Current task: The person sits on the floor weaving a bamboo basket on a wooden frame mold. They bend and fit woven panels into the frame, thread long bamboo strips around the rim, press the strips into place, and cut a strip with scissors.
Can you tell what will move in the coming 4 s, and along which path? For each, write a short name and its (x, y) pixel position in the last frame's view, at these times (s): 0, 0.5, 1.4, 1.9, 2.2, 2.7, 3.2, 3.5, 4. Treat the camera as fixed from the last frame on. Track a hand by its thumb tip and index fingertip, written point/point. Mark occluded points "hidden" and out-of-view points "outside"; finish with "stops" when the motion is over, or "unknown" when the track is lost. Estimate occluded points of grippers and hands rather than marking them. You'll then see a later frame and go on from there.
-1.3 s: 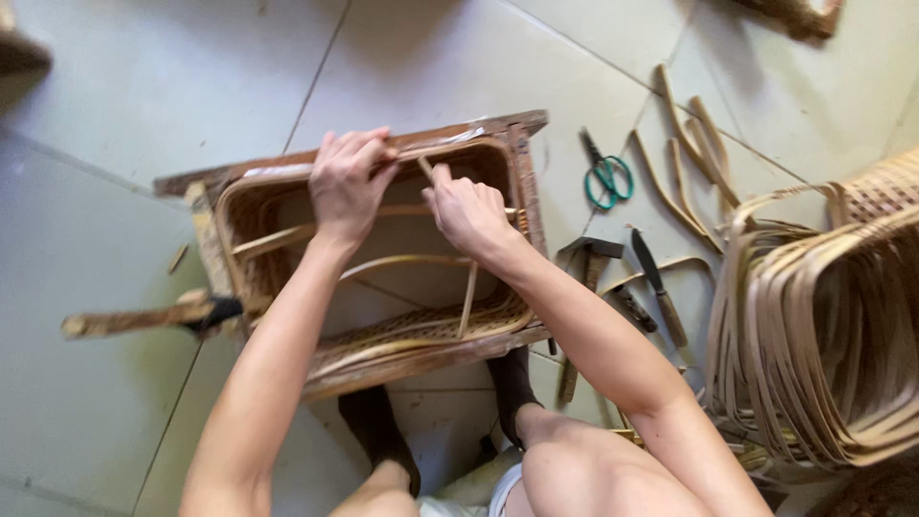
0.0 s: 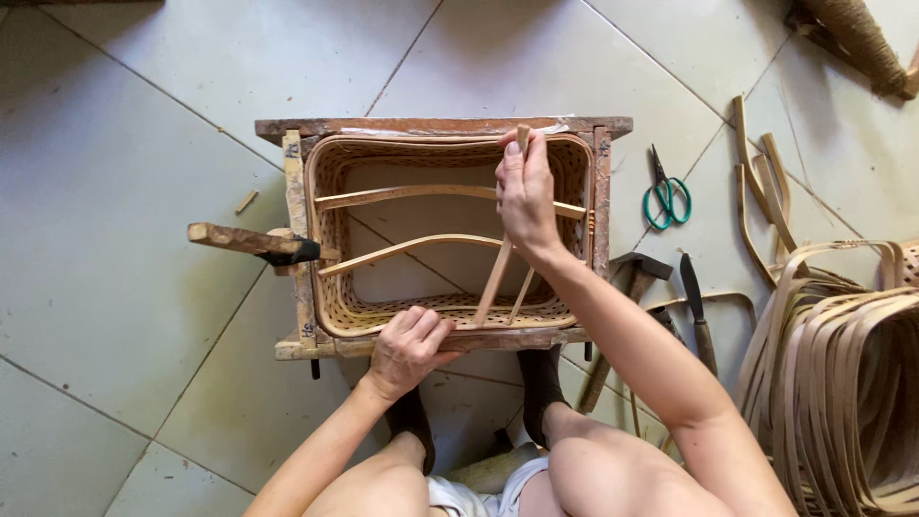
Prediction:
wooden frame mold with woven basket: (448, 234) (449, 234) (448, 236) (443, 236) (446, 235) (455, 231) (442, 239) (448, 244) (440, 272)
long bamboo rim strip: (448, 141) (448, 141) (447, 139) (449, 145) (449, 145) (449, 145) (449, 145) (452, 147) (436, 211)
left hand: (452, 356)/(448, 323) (464, 283)/(450, 246) (445, 143)/(448, 134) (428, 324)/(418, 289) (416, 357)/(407, 317) (415, 352)/(407, 322) (415, 243)/(404, 210) (425, 158)/(414, 118) (414, 220)/(404, 210)
right hand: (512, 142)/(503, 143) (485, 151)/(483, 152) (473, 174)/(476, 161) (553, 239)/(547, 225) (445, 351)/(426, 315) (441, 348)/(420, 322) (494, 236)/(476, 220) (530, 148)/(539, 118) (534, 198)/(548, 156)

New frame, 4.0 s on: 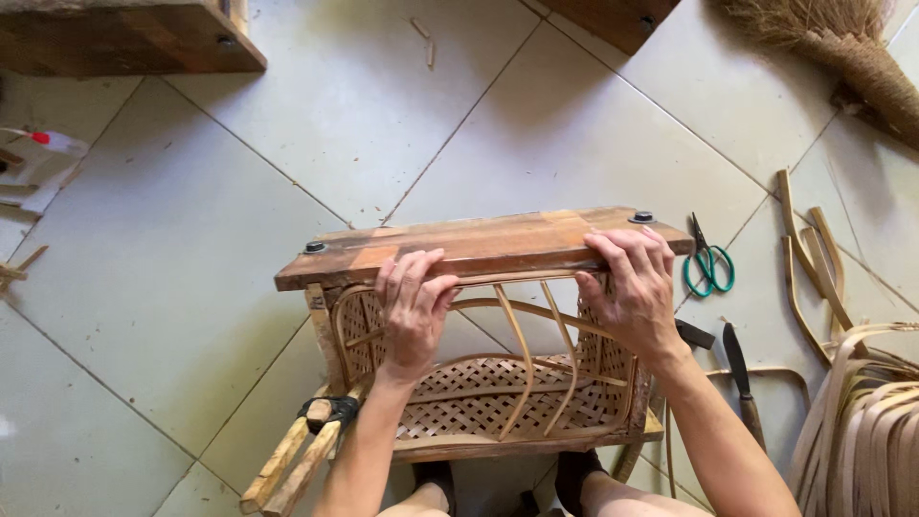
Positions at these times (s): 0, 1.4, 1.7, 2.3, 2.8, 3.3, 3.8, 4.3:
wooden frame mold with woven basket: (481, 337) (479, 308) stops
short bamboo brace strip: (528, 362) (528, 362) (520, 312) (661, 357) (711, 357) (719, 387) (658, 386) (658, 386)
short bamboo brace strip: (573, 359) (555, 324) (536, 324) (668, 361) (719, 360) (721, 395) (697, 392) (697, 392)
green-handled scissors: (705, 260) (705, 260) (705, 260) (705, 260) (705, 260) (705, 260) (703, 267) (661, 253)
long bamboo rim strip: (481, 281) (473, 222) (472, 223) (475, 230) (472, 238) (477, 245) stops
left hand: (459, 284)/(450, 275) (449, 228)/(450, 221) (447, 227)/(441, 222) (453, 236)/(456, 227) (449, 245)/(455, 236) (445, 263)/(459, 245) (449, 274)/(456, 243) (457, 278)/(463, 244)
right hand: (576, 272)/(592, 234) (519, 262)/(528, 264) (491, 253)/(505, 250) (652, 273)/(645, 269) (713, 277)/(707, 277) (710, 328)/(714, 321) (695, 278)/(715, 255) (640, 256)/(654, 232)

